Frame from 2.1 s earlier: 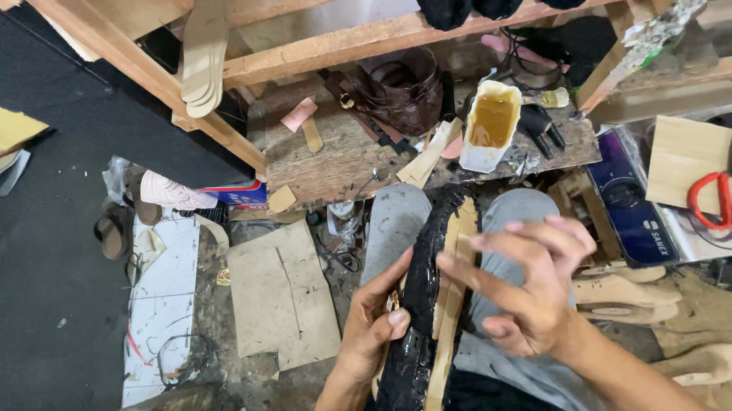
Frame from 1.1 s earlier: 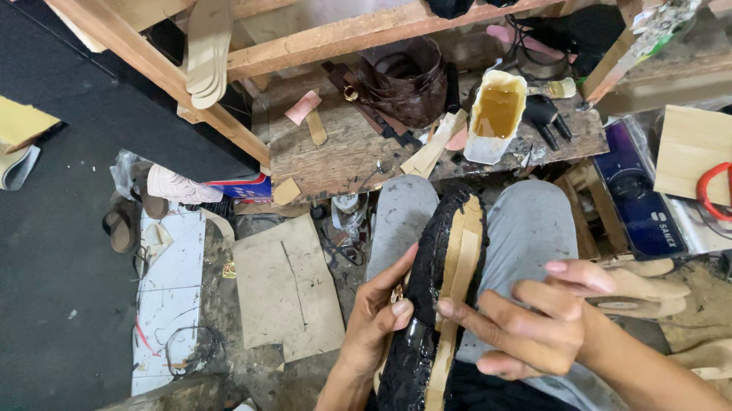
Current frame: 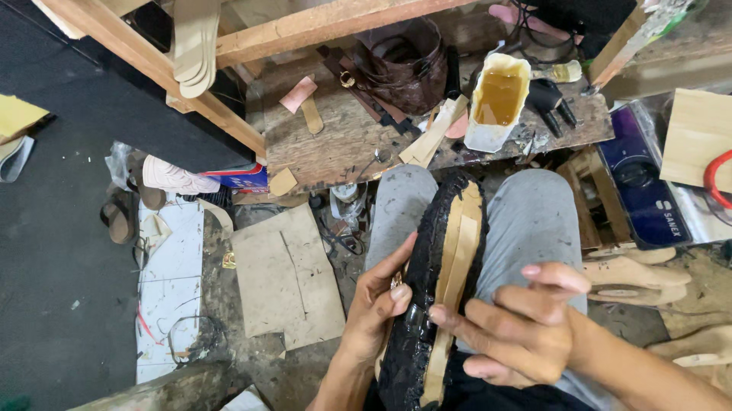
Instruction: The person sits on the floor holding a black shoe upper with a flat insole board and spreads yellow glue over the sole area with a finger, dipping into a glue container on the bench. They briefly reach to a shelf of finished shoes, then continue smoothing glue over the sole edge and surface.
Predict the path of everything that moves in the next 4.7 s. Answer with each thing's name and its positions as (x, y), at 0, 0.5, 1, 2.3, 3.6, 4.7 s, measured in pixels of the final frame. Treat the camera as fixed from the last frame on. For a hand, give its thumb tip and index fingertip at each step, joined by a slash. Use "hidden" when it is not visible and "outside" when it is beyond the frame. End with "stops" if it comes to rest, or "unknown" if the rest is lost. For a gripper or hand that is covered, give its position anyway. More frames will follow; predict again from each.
black buckled shoe with tan insole board: (435, 291) (434, 288) (437, 288) (440, 299) (436, 296) (413, 268)
left hand: (407, 289)/(418, 237) (406, 278)/(418, 229) (407, 281)/(419, 232) (411, 300)/(428, 244) (409, 302)/(427, 247) (419, 288)/(383, 228)
right hand: (468, 353)/(446, 304) (463, 361)/(441, 325) (465, 362)/(440, 325) (474, 305)/(451, 271) (475, 306)/(452, 274) (608, 257)/(545, 238)

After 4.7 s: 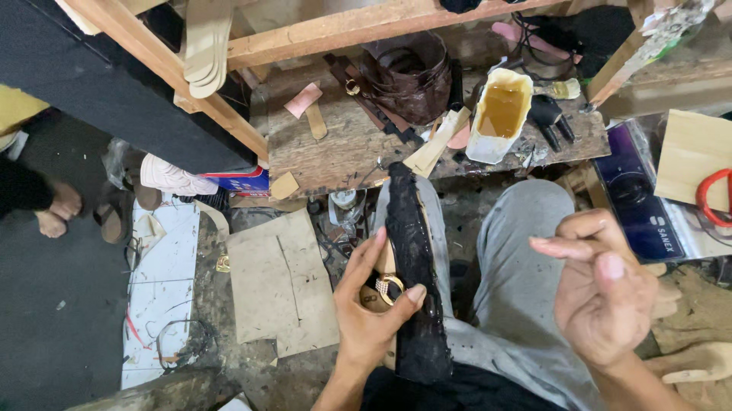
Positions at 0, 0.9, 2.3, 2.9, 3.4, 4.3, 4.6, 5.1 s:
black buckled shoe with tan insole board: (412, 274) (410, 271) (424, 292) (421, 292) (404, 282) (420, 285) (423, 281) (411, 267)
left hand: (418, 294)/(383, 233) (373, 272)/(395, 235) (388, 287)/(412, 248) (387, 291)/(410, 251) (361, 277)/(419, 259) (387, 280)/(416, 243) (389, 276)/(415, 243) (379, 262)/(404, 231)
right hand: (608, 266)/(544, 246) (501, 146)/(527, 151) (463, 249)/(443, 214) (457, 252)/(439, 223) (501, 122)/(511, 105) (468, 267)/(450, 237) (468, 267)/(443, 242) (450, 369)/(420, 330)

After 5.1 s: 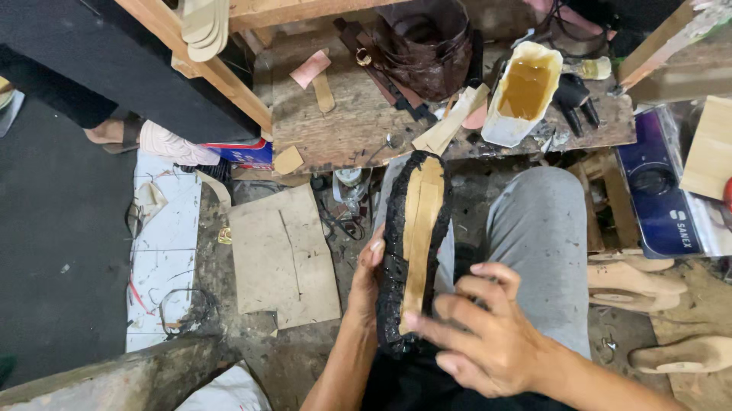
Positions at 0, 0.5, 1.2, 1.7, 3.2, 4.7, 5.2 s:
black buckled shoe with tan insole board: (413, 251) (421, 273) (397, 259) (395, 239) (419, 224) (393, 227) (394, 227)
left hand: (380, 244)/(407, 213) (383, 277)/(411, 225) (357, 264)/(415, 240) (354, 240)/(413, 222) (436, 256)/(399, 205) (381, 230)/(414, 200) (382, 230)/(415, 204)
right hand: (448, 358)/(419, 317) (464, 291)/(441, 246) (589, 186)/(603, 148) (538, 194)/(554, 166) stops

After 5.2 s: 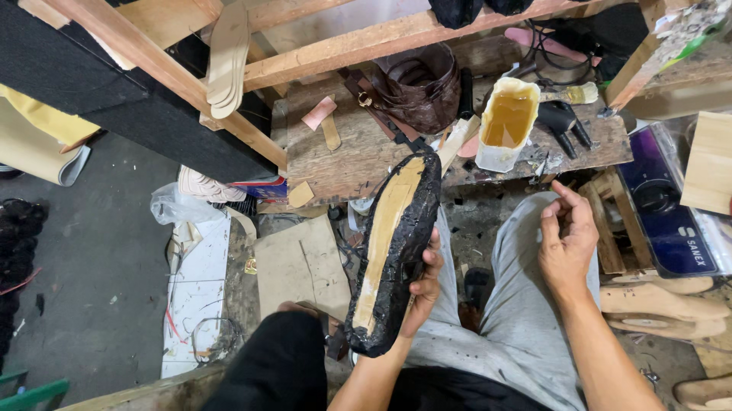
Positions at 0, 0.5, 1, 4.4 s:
black buckled shoe with tan insole board: (396, 249) (397, 249) (400, 252) outside
left hand: (384, 252)/(416, 225) (374, 249)/(409, 224) (352, 254)/(409, 226) (447, 129)/(447, 81)
right hand: (547, 208)/(557, 184) (548, 208)/(555, 186) (549, 210)/(554, 187) outside

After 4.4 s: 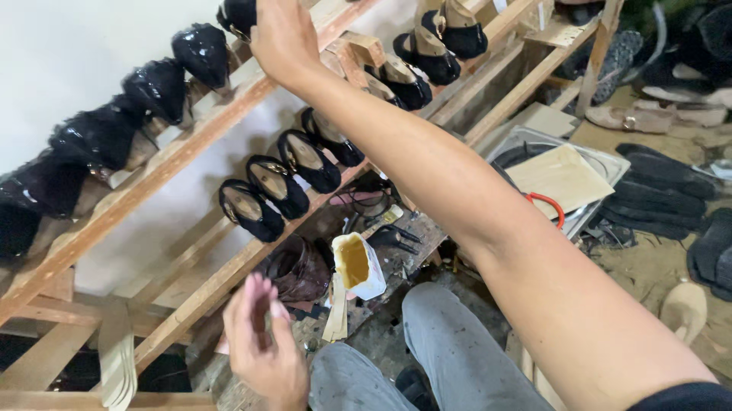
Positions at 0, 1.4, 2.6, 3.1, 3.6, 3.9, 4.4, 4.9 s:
black buckled shoe with tan insole board: hidden outside hidden hidden outside (499, 297) (374, 404) outside
left hand: (274, 300)/(251, 274) (223, 71)/(226, 106) (412, 372)/(411, 353) unknown

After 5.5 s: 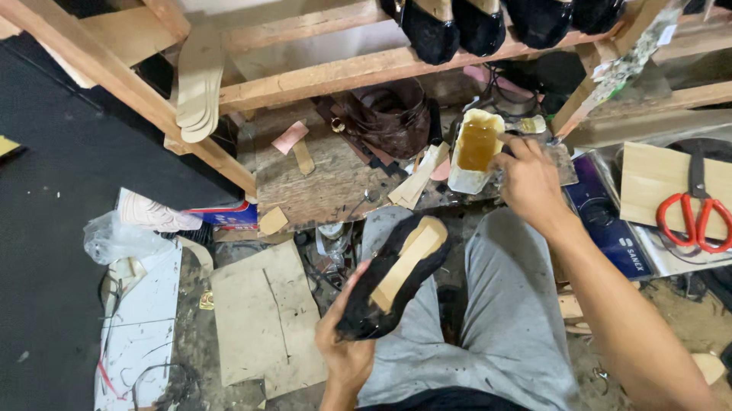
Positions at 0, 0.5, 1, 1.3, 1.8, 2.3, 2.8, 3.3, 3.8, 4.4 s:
black buckled shoe with tan insole board: (395, 277) (434, 252) (432, 255) (433, 258) (433, 260) (433, 263) (432, 266) (429, 267) (422, 270) (420, 262)
left hand: (374, 310)/(354, 275) (429, 300)/(424, 284) (427, 303)/(422, 285) (430, 304)/(423, 286) (432, 307)/(423, 287) (432, 311)/(422, 289) (432, 309)/(423, 287) (432, 309)/(419, 285) (415, 301)/(406, 276) (419, 299)/(408, 271)
right hand: (510, 173)/(491, 168) (518, 340)/(454, 261) (504, 329)/(458, 267) (499, 328)/(457, 279) (498, 326)/(453, 283) (490, 315)/(454, 274) (494, 331)/(455, 292) (482, 344)/(449, 306) (486, 181)/(486, 154) (493, 286)/(456, 246)

